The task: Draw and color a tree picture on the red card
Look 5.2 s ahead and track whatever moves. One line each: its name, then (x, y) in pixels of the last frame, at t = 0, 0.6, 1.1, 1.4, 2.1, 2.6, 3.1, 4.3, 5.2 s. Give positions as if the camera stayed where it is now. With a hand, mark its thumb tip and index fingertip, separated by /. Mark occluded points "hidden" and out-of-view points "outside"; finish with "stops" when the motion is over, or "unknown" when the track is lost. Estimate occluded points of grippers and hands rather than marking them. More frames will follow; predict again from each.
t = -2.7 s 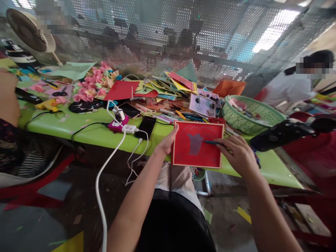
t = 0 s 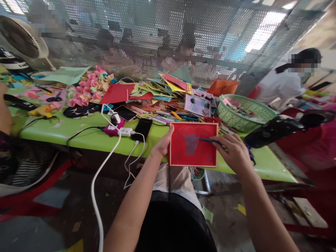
blue pen: (213, 141) (210, 152) (209, 154) (210, 155) (209, 155) (211, 151) (210, 153) (210, 153) (214, 144)
right hand: (213, 142)/(208, 140) (211, 152)/(205, 150) (210, 154)/(204, 152) (210, 155)/(204, 153) (209, 155)/(203, 152) (212, 152)/(206, 150) (212, 154)/(206, 151) (211, 152)/(205, 150) (213, 144)/(208, 141)

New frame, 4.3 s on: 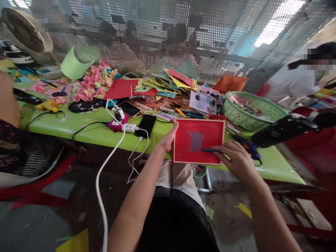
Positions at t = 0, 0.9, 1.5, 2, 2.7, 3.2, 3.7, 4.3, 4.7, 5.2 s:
blue pen: (215, 150) (219, 142) (220, 138) stops
right hand: (216, 150)/(210, 148) (219, 142)/(213, 138) (220, 139)/(214, 136) stops

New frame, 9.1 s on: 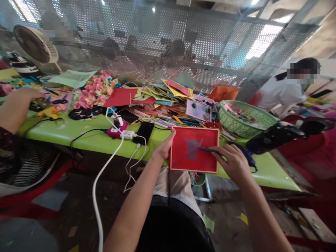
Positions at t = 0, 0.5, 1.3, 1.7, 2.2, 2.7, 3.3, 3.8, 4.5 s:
blue pen: (212, 150) (214, 148) (214, 149) (216, 147) (218, 144) (213, 151) (213, 150) (213, 153) (215, 149)
right hand: (213, 151)/(209, 148) (214, 150)/(209, 147) (215, 151)/(210, 148) (216, 148)/(211, 145) (218, 145)/(213, 142) (215, 151)/(209, 148) (215, 152)/(209, 149) (214, 154)/(209, 151) (216, 151)/(210, 148)

